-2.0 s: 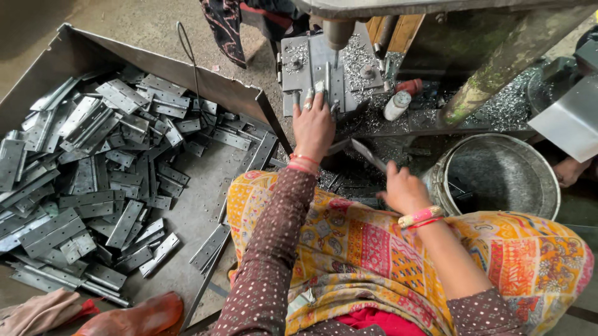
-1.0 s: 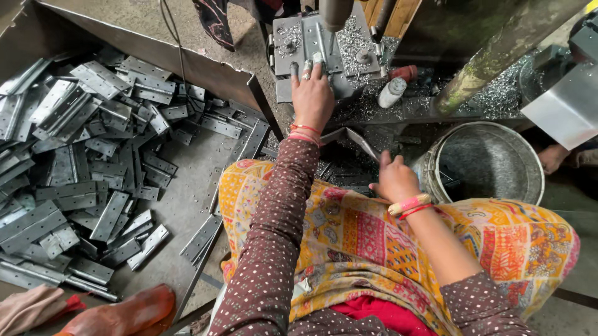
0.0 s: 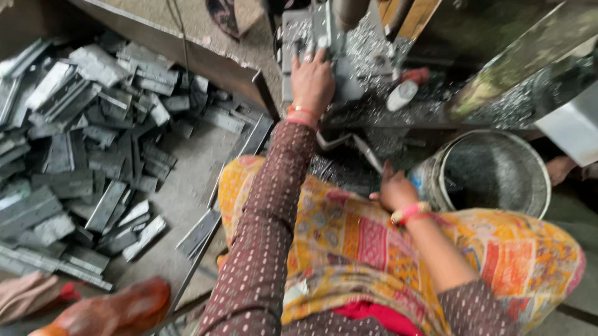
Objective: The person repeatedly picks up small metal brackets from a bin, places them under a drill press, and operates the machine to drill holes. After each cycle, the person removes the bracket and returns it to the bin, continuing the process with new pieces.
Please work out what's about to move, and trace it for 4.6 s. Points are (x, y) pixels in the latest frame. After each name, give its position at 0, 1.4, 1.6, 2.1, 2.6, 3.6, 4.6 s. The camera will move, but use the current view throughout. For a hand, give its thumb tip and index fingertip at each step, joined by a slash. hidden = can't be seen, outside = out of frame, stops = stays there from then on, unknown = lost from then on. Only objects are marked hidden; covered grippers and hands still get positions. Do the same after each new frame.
metal drill press lever handle: (368, 154) (391, 128) (393, 127) (376, 141) (370, 140) (367, 154) (369, 134)
steel hinge bracket: (107, 206) (130, 203) (133, 198) (172, 157) (347, 92) (332, 58) (331, 27)
left hand: (326, 67)/(325, 72) (145, 210)/(127, 206) (145, 211)/(127, 206) (176, 156)/(163, 140) (343, 117)/(330, 98) (329, 84)/(325, 74) (327, 64)/(326, 68)
right hand: (373, 190)/(391, 157) (411, 161)/(419, 142) (414, 160)/(421, 142) (388, 166)/(397, 145) (381, 166)/(389, 145) (376, 189)/(389, 153) (376, 174)/(395, 151)

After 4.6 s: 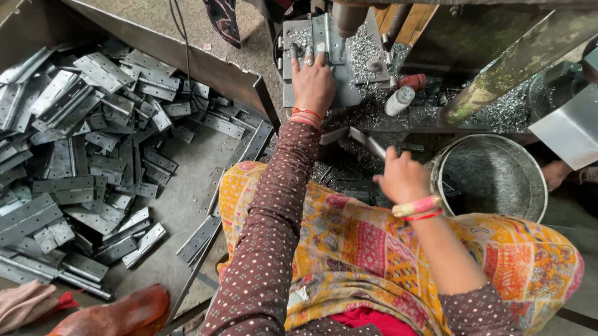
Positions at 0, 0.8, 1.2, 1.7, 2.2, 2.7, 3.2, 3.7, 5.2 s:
metal drill press lever handle: (369, 143) (375, 146) (375, 150) (367, 142) (367, 153) (368, 158) (366, 149) (367, 154) (394, 134)
steel hinge bracket: (327, 39) (353, 112) (312, 91) (334, 84) (332, 82) (326, 67) (327, 40) (326, 47) hidden
steel hinge bracket: (144, 245) (144, 245) (144, 245) (144, 245) (144, 245) (144, 245) (144, 245) (144, 245) (189, 217)
left hand: (326, 74)/(325, 78) (341, 134)/(340, 125) (320, 94)/(319, 81) (336, 106)/(326, 92) (327, 101)/(324, 92) (327, 95)/(321, 82) (330, 91)/(329, 88) (324, 78)/(323, 85) (184, 197)/(181, 190)
right hand: (376, 182)/(395, 160) (374, 165)/(393, 134) (374, 166)/(390, 135) (378, 171)/(388, 146) (375, 194)/(392, 164) (371, 200)/(390, 162) (369, 194)/(388, 161) (374, 196)/(393, 164) (407, 161)/(418, 140)

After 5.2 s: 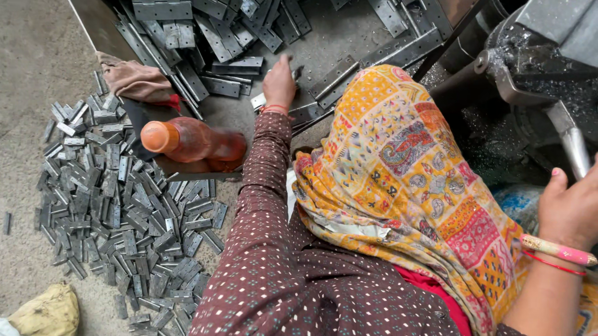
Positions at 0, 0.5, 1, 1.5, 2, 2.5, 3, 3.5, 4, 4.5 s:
metal drill press lever handle: (570, 140) (568, 138) (551, 143) (533, 146) (532, 145) (513, 136) (521, 133) (525, 130) (509, 142) (505, 144)
steel hinge bracket: (271, 93) (288, 85) (329, 70) outside outside outside outside outside outside outside
left hand: (281, 70)/(282, 61) (269, 99)/(272, 77) (294, 78)/(295, 60) (495, 42)/(524, 11) (501, 95)/(501, 69) (525, 62)/(530, 48) (530, 59)/(531, 47) (537, 50)/(534, 45) (546, 42)/(544, 38) (555, 37)/(545, 38)
right hand: (555, 177)/outside (552, 181)/(589, 167) (538, 178)/(576, 167) (518, 177)/(554, 161) (518, 176)/(553, 160) (489, 182)/(525, 169) (495, 178)/(530, 174) (496, 172)/(538, 165) (483, 181)/(528, 168) (475, 187)/(521, 168)

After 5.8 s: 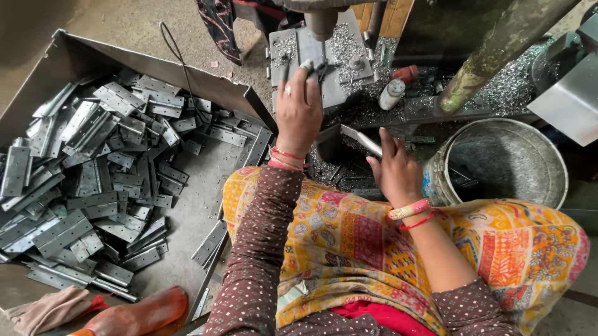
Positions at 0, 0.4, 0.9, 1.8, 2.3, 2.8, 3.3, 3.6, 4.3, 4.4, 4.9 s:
metal drill press lever handle: (363, 140) (364, 139) (365, 153) (368, 137) (368, 140) (371, 148) (388, 124) (388, 123) (381, 127) (380, 127) (385, 125)
steel hinge bracket: (313, 73) (306, 80) (323, 73) (319, 55) (318, 42) (303, 63) hidden hidden hidden hidden hidden
steel hinge bracket: (209, 244) (209, 244) (209, 244) (209, 244) (209, 244) (209, 244) (203, 225) (180, 210) (199, 207) (199, 207) (197, 200)
left hand: (317, 88)/(316, 83) (312, 104)/(296, 93) (323, 102)/(319, 88) (326, 81)/(325, 80) (325, 81)/(326, 82) (308, 82)/(311, 79) (201, 232)/(203, 221) (189, 218)/(182, 207) (187, 216)/(181, 206) (197, 202)/(193, 190) (197, 207)/(180, 195)
right hand: (370, 157)/(385, 129) (370, 159)/(383, 130) (372, 188)/(387, 155) (375, 179)/(394, 154) (375, 181)/(394, 155) (375, 184)/(392, 156) (404, 153)/(412, 136) (406, 152)/(412, 131) (401, 159)/(404, 140) (402, 159)/(405, 140) (407, 155)/(410, 139)

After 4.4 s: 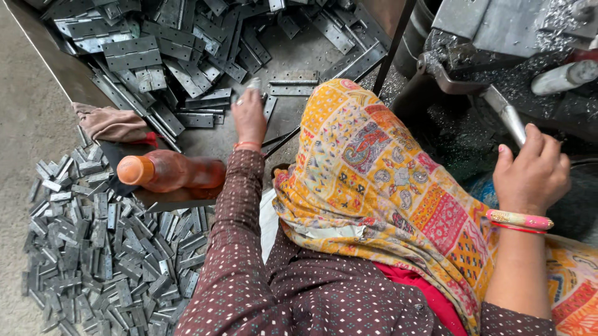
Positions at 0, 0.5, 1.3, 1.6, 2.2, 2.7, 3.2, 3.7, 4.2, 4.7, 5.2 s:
metal drill press lever handle: (506, 114) (511, 115) (511, 113) (509, 117) (486, 127) (475, 118) (478, 121) (469, 125) (468, 133) (463, 133) (499, 129)
steel hinge bracket: (267, 107) (262, 103) (270, 104) (282, 108) (464, 28) (498, 15) (506, 10) outside outside outside (520, 63)
left hand: (257, 106)/(258, 91) (254, 110)/(243, 91) (268, 116)/(248, 99) (274, 116)/(256, 98) (445, 61)/(440, 23) (478, 47)/(471, 29) (476, 52)/(473, 35) (483, 30)/(477, 28) (479, 33)/(476, 34) (482, 2)/(478, 8) (477, 90)/(484, 77)
right hand: (507, 160)/(530, 142) (513, 159)/(533, 143) (512, 159)/(533, 143) (505, 161)/(530, 146) (481, 157)/(506, 140) (468, 161)/(495, 143) (463, 163)/(493, 155) (454, 169)/(489, 154) (449, 176)/(490, 152) (441, 182)/(482, 154) (484, 150)/(524, 127)

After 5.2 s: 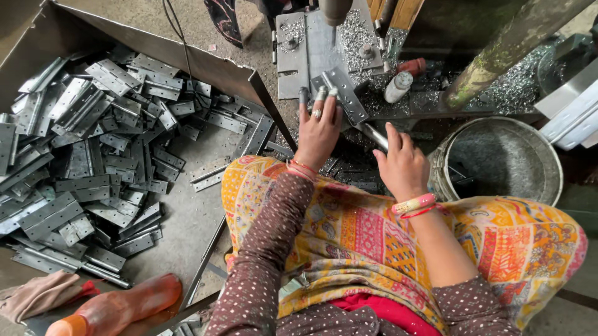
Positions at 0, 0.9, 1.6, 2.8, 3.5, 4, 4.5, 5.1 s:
metal drill press lever handle: (376, 135) (366, 133) (366, 133) (366, 151) (371, 149) (388, 130) (405, 123) (386, 126)
steel hinge bracket: (340, 96) (324, 73) (325, 66) (324, 44) (328, 29) hidden hidden hidden
steel hinge bracket: (145, 215) (145, 215) (145, 215) (145, 215) (145, 215) (145, 215) (164, 207) (200, 206)
left hand: (339, 117)/(338, 107) (331, 101)/(322, 87) (326, 97)/(323, 93) (329, 76)/(329, 76) (326, 67)/(327, 71) (152, 182)/(134, 190) (159, 207)/(137, 206) (194, 219)/(190, 210)
right hand: (376, 154)/(389, 127) (378, 158)/(386, 135) (374, 175)/(393, 148) (373, 183)/(389, 152) (372, 196)/(391, 159) (408, 161)/(419, 145) (420, 154)/(438, 147) (407, 157)/(412, 141)

